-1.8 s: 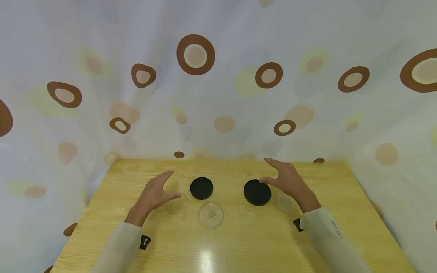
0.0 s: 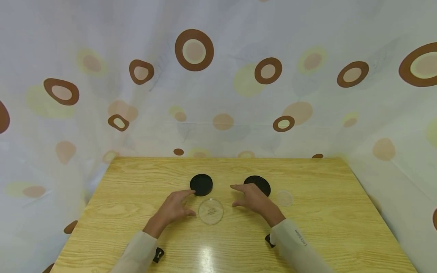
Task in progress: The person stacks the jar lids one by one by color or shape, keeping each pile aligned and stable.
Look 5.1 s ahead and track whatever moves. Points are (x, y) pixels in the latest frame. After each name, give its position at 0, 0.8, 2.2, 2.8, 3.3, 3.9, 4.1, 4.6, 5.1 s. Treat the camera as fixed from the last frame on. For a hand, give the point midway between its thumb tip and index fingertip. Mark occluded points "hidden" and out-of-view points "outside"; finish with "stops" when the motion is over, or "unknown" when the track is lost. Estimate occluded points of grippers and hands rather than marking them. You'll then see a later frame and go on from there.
large clear lid: (211, 212) (211, 212) (215, 216) (217, 221) stops
left hand: (202, 200) (206, 207) (212, 212) (213, 217) (214, 218) (208, 210) (206, 209) (199, 203) (189, 198)
right hand: (236, 193) (227, 202) (228, 211) (229, 215) (229, 217) (226, 209) (223, 206) (211, 201) (202, 198)

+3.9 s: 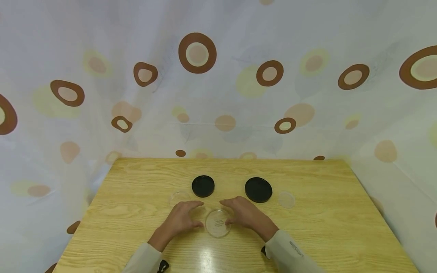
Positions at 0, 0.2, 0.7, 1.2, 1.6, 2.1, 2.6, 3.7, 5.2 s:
left hand: (210, 211) (208, 209) (201, 204) (191, 199) (185, 196) (181, 197) (180, 198) (180, 198) (186, 201)
right hand: (228, 210) (224, 207) (212, 202) (204, 198) (199, 195) (195, 196) (192, 198) (192, 202) (195, 199)

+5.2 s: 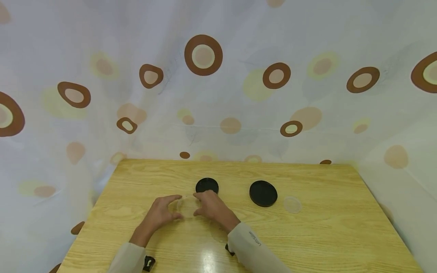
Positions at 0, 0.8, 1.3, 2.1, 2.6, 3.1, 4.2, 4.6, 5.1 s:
medium clear lid: (188, 206) (195, 207) (202, 209) (210, 214) (216, 217) (221, 219) (221, 224) stops
left hand: (190, 203) (197, 205) (202, 207) (210, 211) (215, 213) (220, 216) (221, 221) stops
right hand: (199, 202) (207, 203) (212, 206) (220, 208) (226, 212) (230, 215) (231, 219) stops

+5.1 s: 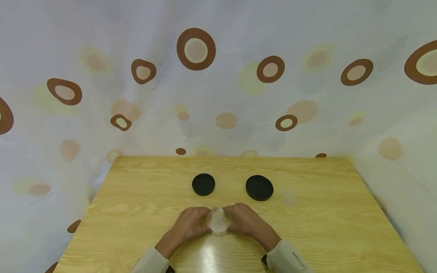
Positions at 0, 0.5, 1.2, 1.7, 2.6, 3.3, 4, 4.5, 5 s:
left hand: (217, 217) (219, 216) (229, 211) (238, 209) (251, 207) (260, 203) (268, 200) (271, 199) (276, 200)
right hand: (230, 216) (235, 213) (250, 210) (260, 206) (276, 200) (286, 198) (293, 197) (297, 197) (299, 197)

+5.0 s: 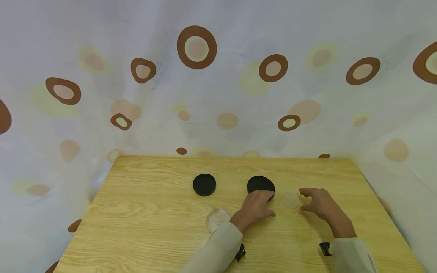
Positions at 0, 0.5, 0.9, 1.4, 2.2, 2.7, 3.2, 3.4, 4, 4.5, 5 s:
small translucent lid: (290, 199) (290, 199) (290, 199) (289, 199) (291, 199) (292, 201) (293, 201) (293, 200) (291, 202) (287, 201) (281, 200)
left hand: (278, 201) (283, 200) (286, 200) (283, 200) (286, 198) (289, 199) (291, 197) (292, 197) (291, 198) (286, 198) (281, 197)
right hand: (301, 198) (300, 198) (299, 198) (297, 199) (296, 201) (297, 200) (298, 200) (299, 201) (296, 202) (293, 200) (288, 200)

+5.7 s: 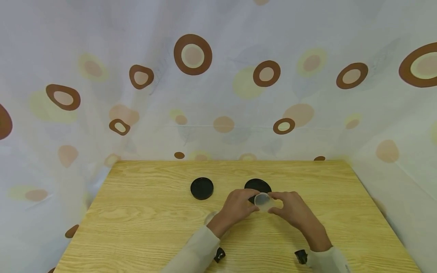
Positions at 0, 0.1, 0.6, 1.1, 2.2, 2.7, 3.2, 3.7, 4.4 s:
small translucent lid: (264, 202) (262, 203) (254, 205) (246, 208) (224, 215) (218, 219) (216, 222) stops
left hand: (264, 200) (262, 200) (254, 201) (246, 204) (225, 211) (219, 215) (218, 218) (218, 220) (217, 215)
right hand: (271, 200) (269, 201) (261, 203) (254, 205) (232, 211) (226, 216) (224, 220) (224, 222) (226, 216)

